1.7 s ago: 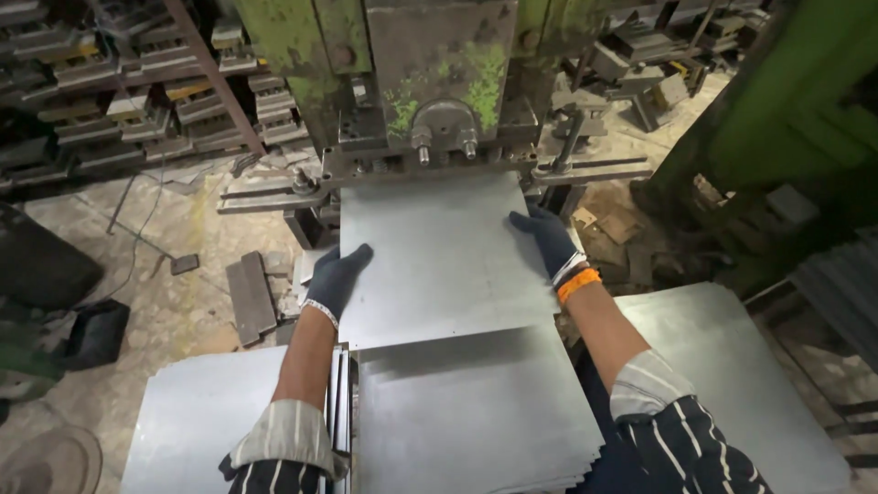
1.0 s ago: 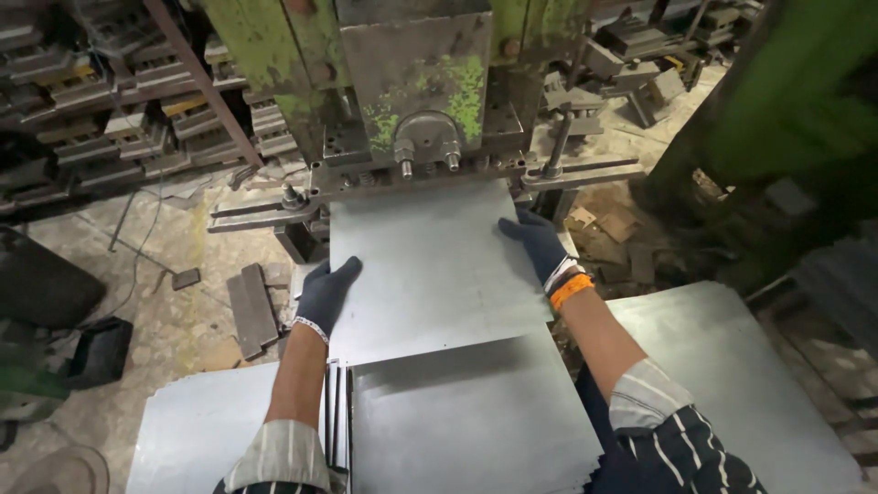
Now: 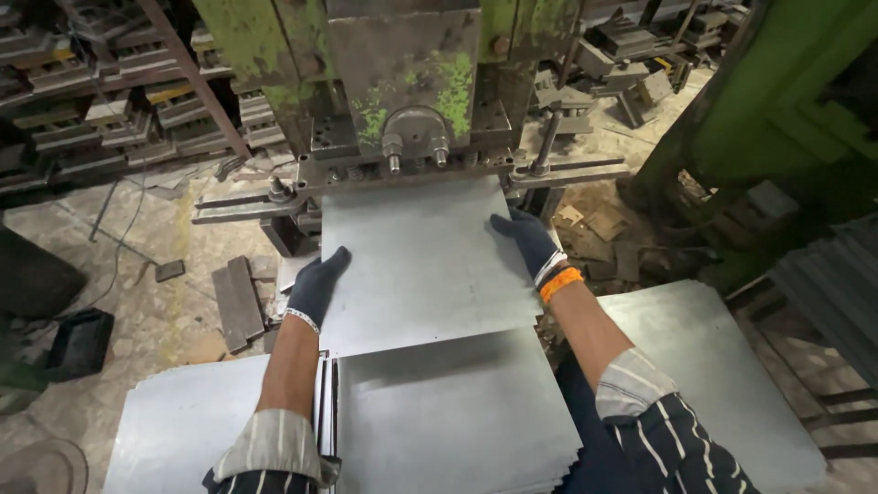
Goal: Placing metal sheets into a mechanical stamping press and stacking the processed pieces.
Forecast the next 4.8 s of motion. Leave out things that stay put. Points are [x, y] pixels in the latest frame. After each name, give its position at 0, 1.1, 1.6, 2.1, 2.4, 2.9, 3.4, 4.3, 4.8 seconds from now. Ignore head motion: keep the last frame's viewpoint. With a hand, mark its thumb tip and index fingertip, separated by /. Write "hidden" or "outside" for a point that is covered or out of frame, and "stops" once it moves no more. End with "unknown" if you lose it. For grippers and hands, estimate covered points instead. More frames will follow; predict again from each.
grey metal sheet: [423, 252] [441, 350] [448, 355] stops
grey metal sheet: [203, 439] [203, 439] [203, 439] [205, 493] [213, 475] [232, 443] [366, 347] [422, 257] [427, 254]
left hand: [349, 249]/[335, 257] [348, 342]/[333, 328] [308, 332]/[301, 323] [45, 454]/outside [221, 446]/[176, 448] [178, 435]/[144, 434] [286, 361]/[276, 351] [349, 254]/[337, 250] [352, 249]/[337, 246]
right hand: [491, 221]/[499, 211] [489, 311]/[502, 283] [341, 364]/[341, 346] [306, 433]/[316, 441] [307, 441]/[319, 447] [258, 389]/[285, 378] [440, 308]/[458, 279] [486, 223]/[494, 213] [489, 218]/[496, 208]

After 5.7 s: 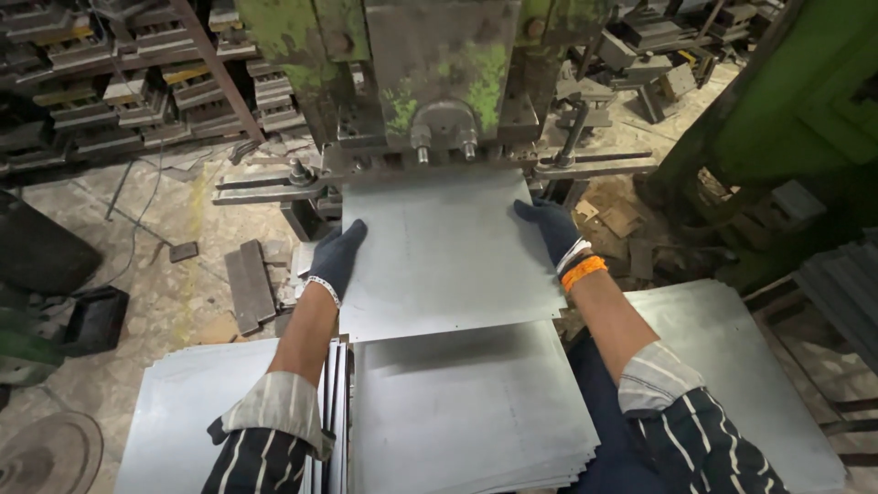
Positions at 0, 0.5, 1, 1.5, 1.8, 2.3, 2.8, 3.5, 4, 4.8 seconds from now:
grey metal sheet: [447, 243] [445, 249] [469, 363] [458, 364] [440, 350] stops
grey metal sheet: [213, 423] [213, 423] [213, 423] [213, 423] [213, 423] [187, 463] [207, 456] [169, 465] [198, 459] [221, 438]
left hand: [369, 223]/[355, 230] [369, 228]/[357, 231] [388, 351]/[371, 338] [384, 327]/[353, 305] [250, 331]/[235, 327] [236, 423]/[198, 417] [165, 411]/[110, 411] [165, 397]/[118, 405] [269, 401]/[226, 397] [200, 455]/[169, 462]
right hand: [515, 207]/[523, 201] [514, 207]/[522, 194] [537, 318]/[548, 294] [443, 306]/[439, 292] [311, 359]/[317, 344] [328, 414]/[308, 409] [310, 422]/[312, 416] [281, 452]/[304, 408] [303, 447]/[295, 444] [270, 426]/[280, 405]

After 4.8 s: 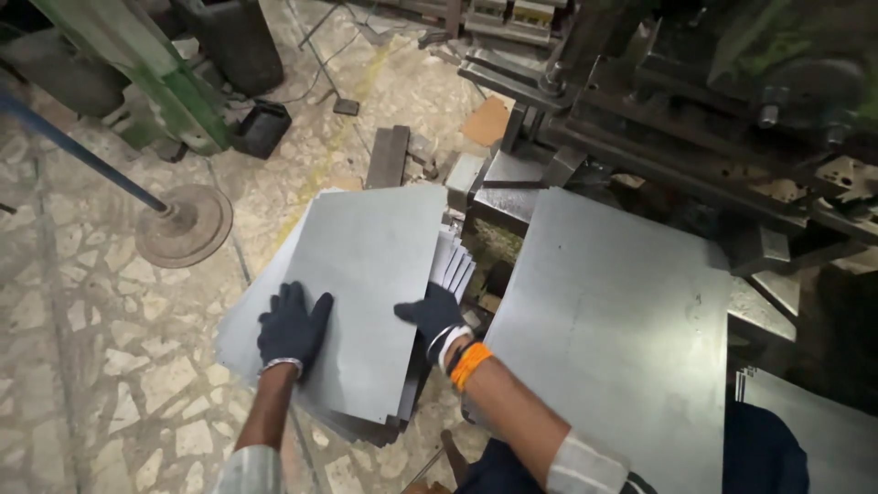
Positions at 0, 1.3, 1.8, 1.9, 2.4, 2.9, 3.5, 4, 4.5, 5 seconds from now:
grey metal sheet: [359, 295] [657, 210] [662, 208] [662, 205] [649, 207] [649, 216] [583, 333] stops
grey metal sheet: [250, 322] [250, 322] [250, 322] [250, 322] [250, 322] [250, 322] [250, 322] [357, 300] [359, 288] [460, 275]
left hand: [329, 296]/[297, 285] [578, 164]/[559, 156] [590, 158]/[567, 154] [591, 156]/[568, 152] [597, 147]/[567, 149] [591, 166]/[567, 161] [474, 191]/[461, 180] [317, 212]/[286, 184] [377, 275]/[345, 253] [383, 269]/[371, 261]
right hand: [401, 309]/[412, 294] [767, 222]/[781, 212] [770, 217]/[781, 208] [769, 213]/[782, 205] [755, 206]/[765, 202] [755, 216]/[773, 203] [694, 274]/[725, 254] [451, 255]/[446, 261] [415, 294]/[428, 288] [575, 277]/[567, 266]

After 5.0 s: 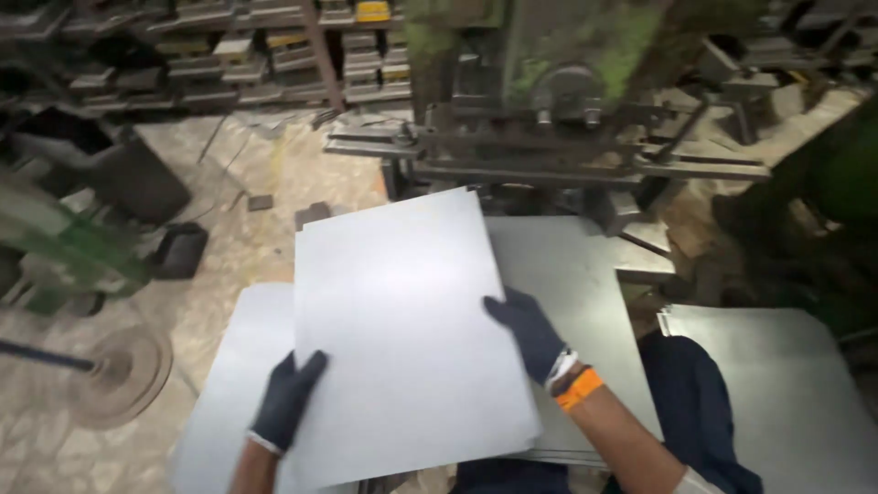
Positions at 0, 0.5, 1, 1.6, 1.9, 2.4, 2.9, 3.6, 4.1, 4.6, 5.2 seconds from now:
grey metal sheet: [405, 336] [539, 256] [543, 219] [536, 213] [536, 211] [533, 215] [531, 216] [523, 318] [538, 335] stops
grey metal sheet: [240, 391] [240, 391] [240, 391] [240, 391] [240, 391] [240, 391] [240, 391] [240, 391] [240, 391] [297, 403] [302, 401]
left hand: [320, 357]/[312, 353] [462, 269]/[447, 259] [474, 201]/[458, 202] [466, 194]/[449, 198] [466, 194]/[448, 198] [469, 193]/[447, 195] [466, 196]/[441, 198] [445, 292]/[432, 281] [344, 289]/[340, 280] [279, 342]/[243, 334] [251, 334]/[212, 319]
right hand: [486, 306]/[482, 297] [619, 256]/[631, 240] [612, 199]/[618, 193] [609, 196]/[616, 190] [607, 194]/[614, 189] [607, 194]/[613, 187] [605, 193]/[613, 182] [593, 299]/[609, 279] [374, 323]/[374, 309] [389, 353]/[398, 361] [379, 384]/[379, 378]

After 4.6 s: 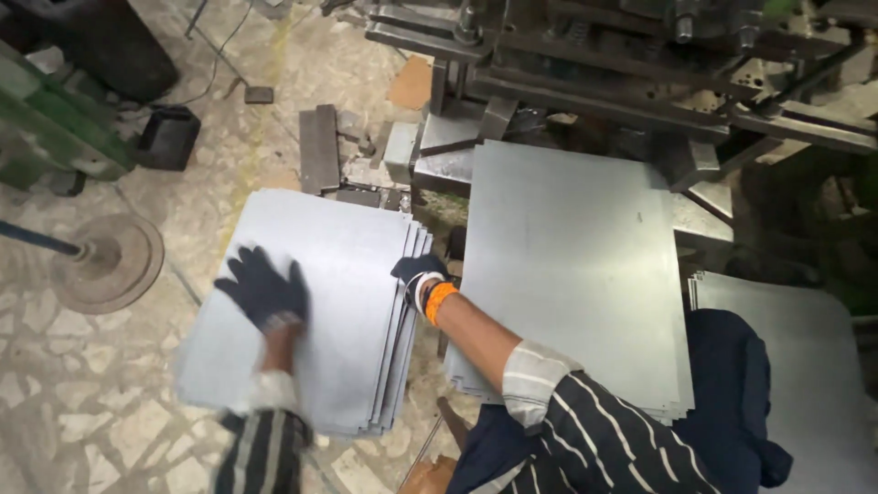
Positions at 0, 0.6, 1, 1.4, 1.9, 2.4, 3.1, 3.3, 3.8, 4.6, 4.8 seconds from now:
grey metal sheet: [302, 309] [303, 304] [308, 305] [311, 306] [305, 299] [285, 290] [282, 295] [282, 292] [279, 295] [245, 283] [247, 279]
left hand: [281, 244]/[240, 230] [249, 232]/[205, 210] [369, 291]/[334, 267] [365, 289]/[336, 266] [297, 253]/[279, 214] [284, 267]/[221, 262] [275, 251]/[208, 252] [279, 269]/[230, 257] [313, 328]/[282, 309] [234, 216]/[186, 228] [235, 210]/[193, 210]
right hand: [395, 268]/[402, 276] [383, 298]/[381, 292] [397, 318]/[376, 311] [386, 312]/[392, 310] [396, 259]/[397, 242] [379, 305]/[375, 280] [379, 259]/[382, 232] [390, 250]/[388, 230] [385, 260]/[387, 237] [336, 296]/[333, 263] [338, 298]/[330, 260]

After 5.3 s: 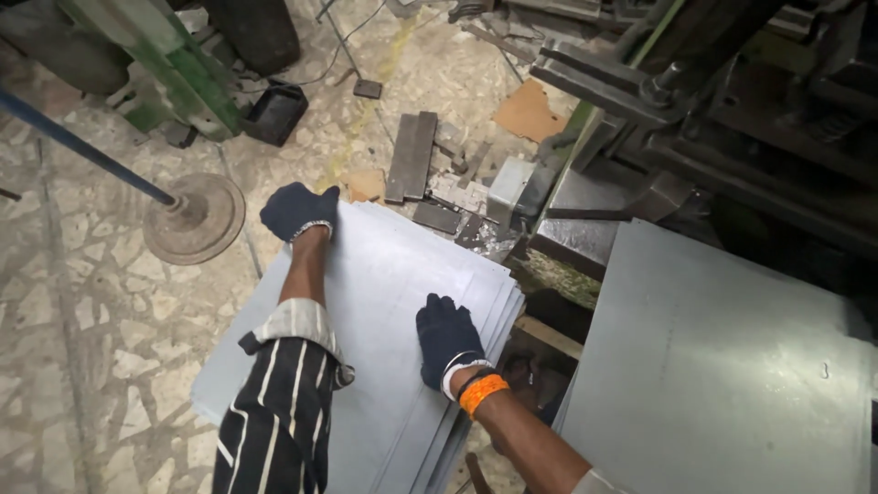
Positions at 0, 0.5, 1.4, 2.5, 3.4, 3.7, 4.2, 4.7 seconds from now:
grey metal sheet: [350, 350] [343, 340] [382, 337] [774, 310] [804, 293] [803, 291] [794, 288] [787, 283]
left hand: [333, 189]/[300, 198] [312, 183]/[293, 182] [292, 123]/[275, 134] [680, 269]/[659, 237] [746, 234]/[696, 219] [755, 235]/[696, 216] [742, 228]/[690, 207] [730, 223]/[687, 205]
right hand: [427, 364]/[424, 311] [428, 368]/[422, 313] [493, 375]/[514, 331] outside outside outside outside outside

